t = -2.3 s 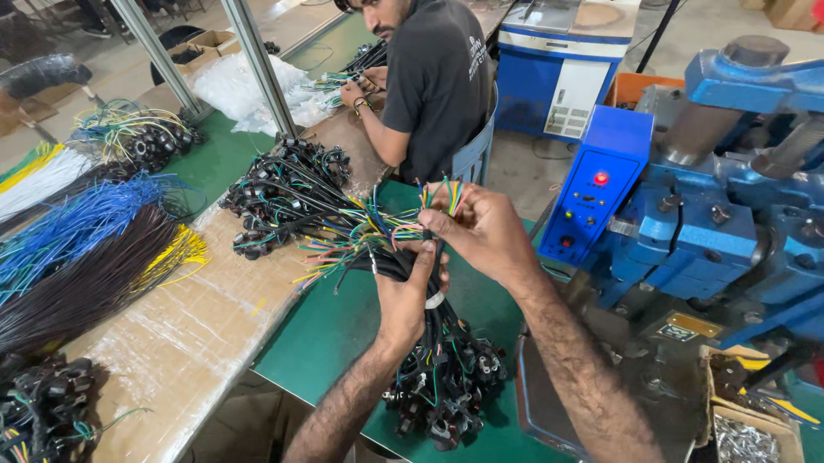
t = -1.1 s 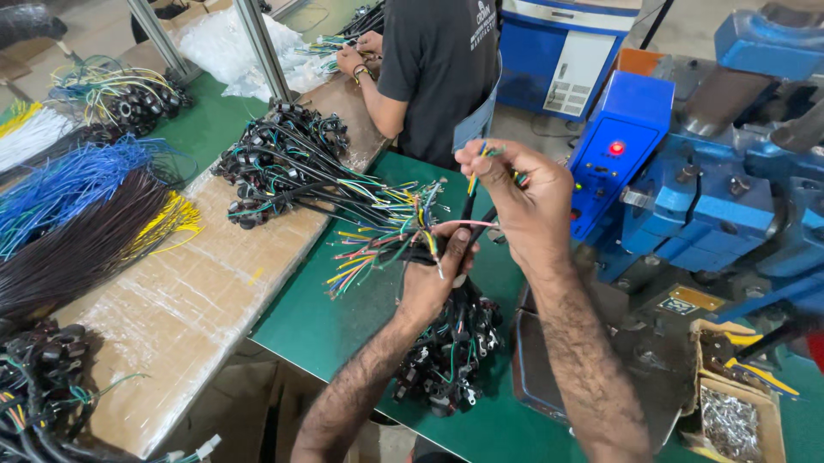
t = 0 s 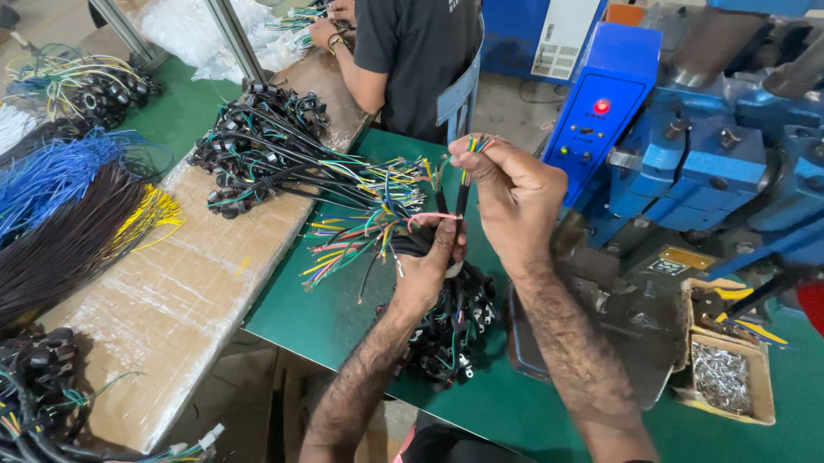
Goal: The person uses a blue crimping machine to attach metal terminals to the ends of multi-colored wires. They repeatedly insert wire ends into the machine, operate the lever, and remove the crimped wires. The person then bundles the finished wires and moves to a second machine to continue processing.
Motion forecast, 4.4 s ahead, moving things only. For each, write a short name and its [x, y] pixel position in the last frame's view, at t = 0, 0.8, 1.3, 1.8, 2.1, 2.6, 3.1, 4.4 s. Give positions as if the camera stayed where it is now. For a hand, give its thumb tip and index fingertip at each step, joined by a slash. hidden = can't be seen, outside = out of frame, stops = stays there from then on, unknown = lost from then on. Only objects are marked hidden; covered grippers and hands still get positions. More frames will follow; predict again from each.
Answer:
taped bundle of black cables with stator coils and colored wire ends: [445, 280] [454, 275] [454, 274] [470, 267] [473, 275] [472, 281] [472, 280] [465, 285]
left hand: [452, 222]/[460, 228] [457, 214]/[466, 217] [458, 210]/[468, 213] [448, 196]/[462, 197] [465, 212]/[467, 204] [469, 220]/[458, 211] [465, 222]/[464, 219] [445, 221]/[451, 211]
right hand: [465, 152]/[463, 146] [462, 178]/[454, 166] [449, 185]/[438, 186] [496, 169]/[484, 163] [469, 181]/[468, 177] [456, 195]/[466, 190] [462, 196]/[473, 201] [473, 187]/[465, 193]

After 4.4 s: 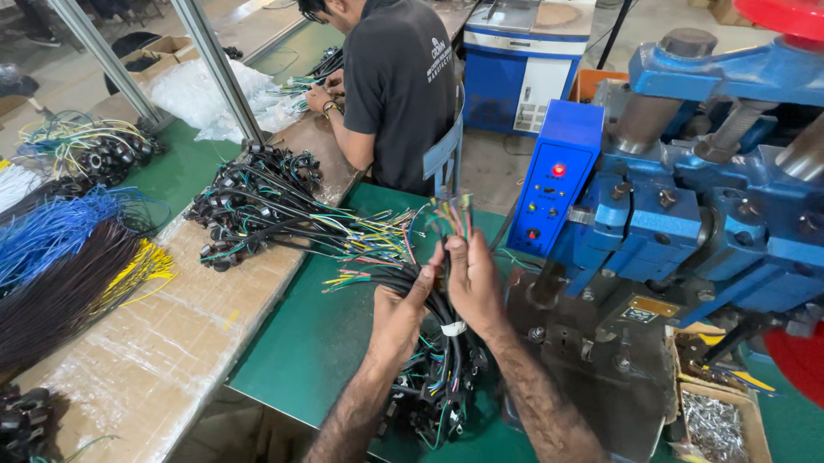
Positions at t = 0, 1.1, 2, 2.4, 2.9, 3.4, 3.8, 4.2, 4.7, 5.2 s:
taped bundle of black cables with stator coils and colored wire ends: [451, 334] [463, 338] [473, 342] [474, 342] [467, 349] [468, 353] [473, 361] [466, 362] [469, 366] [472, 366]
left hand: [430, 270]/[436, 261] [445, 276]/[446, 274] [454, 280]/[459, 268] [460, 281]/[462, 274] [462, 284]/[463, 279] [439, 276]/[443, 267] [459, 263]/[461, 270] [444, 252]/[454, 264] [464, 259]/[473, 263] [457, 285]/[455, 268]
right hand: [454, 239]/[448, 244] [456, 243]/[453, 229] [468, 252]/[465, 242] [476, 245]/[464, 241] [474, 251]/[464, 247] [473, 257]/[470, 254] [465, 268]/[470, 253] [455, 269]/[460, 259] [471, 274]/[474, 256] [479, 271]/[471, 265]

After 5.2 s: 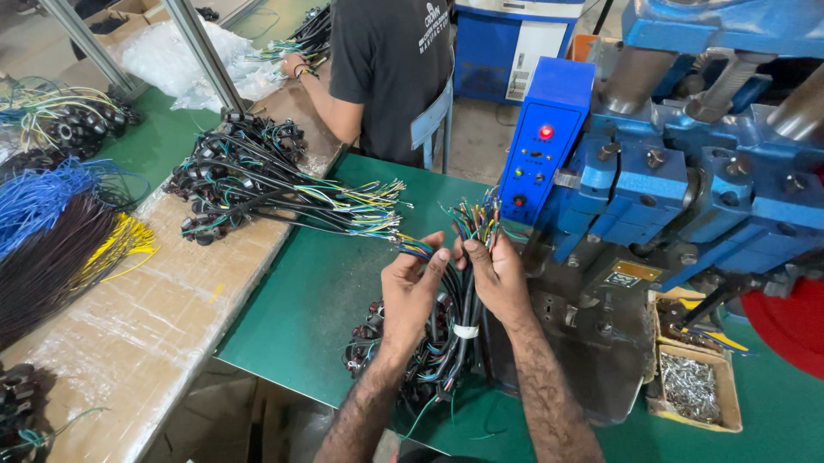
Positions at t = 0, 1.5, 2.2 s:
left hand: [445, 256]/[443, 239] [454, 270]/[452, 260] [448, 271]/[444, 264]
right hand: [467, 241]/[460, 235] [454, 248]/[451, 230] [454, 258]/[448, 230]

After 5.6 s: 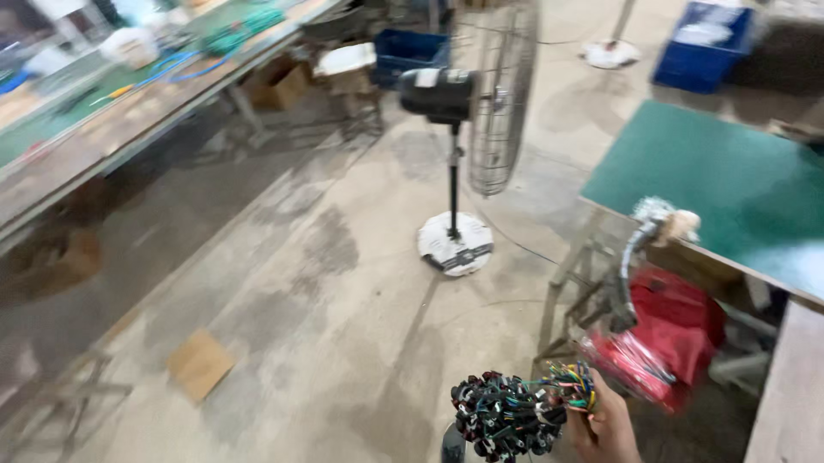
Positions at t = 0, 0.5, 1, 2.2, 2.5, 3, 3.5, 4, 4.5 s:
taped bundle of black cables with stator coils and colored wire ends: [521, 409] [790, 416] outside outside outside outside outside outside outside
right hand: [568, 397]/[562, 386] outside outside outside outside outside outside outside outside

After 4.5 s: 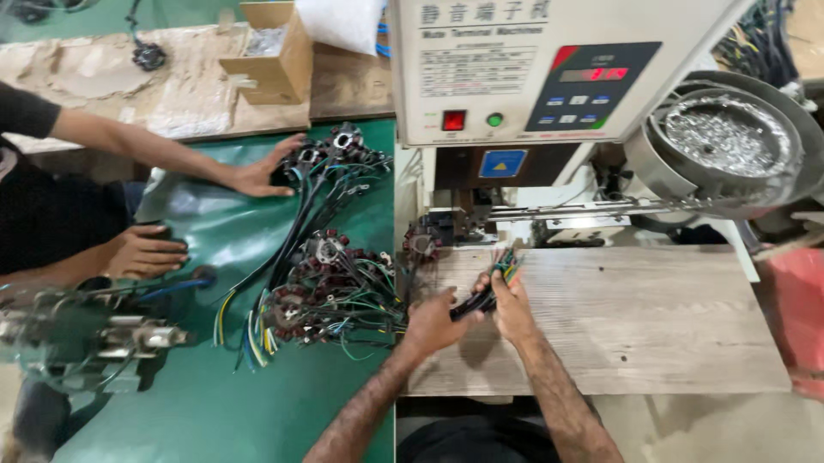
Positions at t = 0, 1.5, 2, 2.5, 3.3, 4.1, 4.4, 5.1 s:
taped bundle of black cables with stator coils and colored wire ends: [380, 315] [387, 314] [389, 310] [389, 318] [391, 318] [380, 319] [387, 327] [397, 335]
left hand: [483, 317]/[454, 286] [505, 299]/[500, 294] [495, 279]/[493, 273] [482, 285]/[483, 285] [479, 274]/[484, 280] [469, 252]/[476, 265] [472, 260]/[479, 264] [483, 276]/[491, 280]
right hand: [491, 255]/[484, 263] [471, 272]/[470, 263] [458, 256]/[454, 260] [473, 260]/[459, 268] [409, 235]/[412, 225] [306, 258]/[299, 252] [312, 271]/[301, 249] [392, 259]/[407, 225]

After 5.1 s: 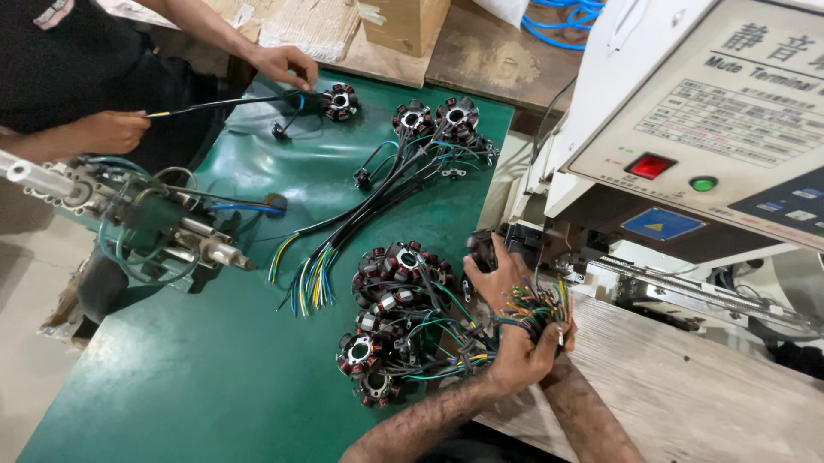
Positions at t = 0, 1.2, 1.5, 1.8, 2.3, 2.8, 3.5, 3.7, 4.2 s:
left hand: [563, 323]/[570, 330] [557, 298]/[559, 297] [556, 301]/[558, 301] [542, 292]/[546, 294] [551, 307]/[546, 306] [538, 298]/[536, 298] [543, 293]/[545, 293] [543, 292]/[545, 290] [548, 298]/[548, 296]
right hand: [463, 260]/[491, 229] [562, 285]/[556, 275] [562, 284]/[554, 276] [555, 281]/[543, 280] [560, 287]/[555, 284] [541, 287]/[534, 283] [551, 282]/[539, 282] [555, 282]/[546, 283] [556, 288]/[550, 285]

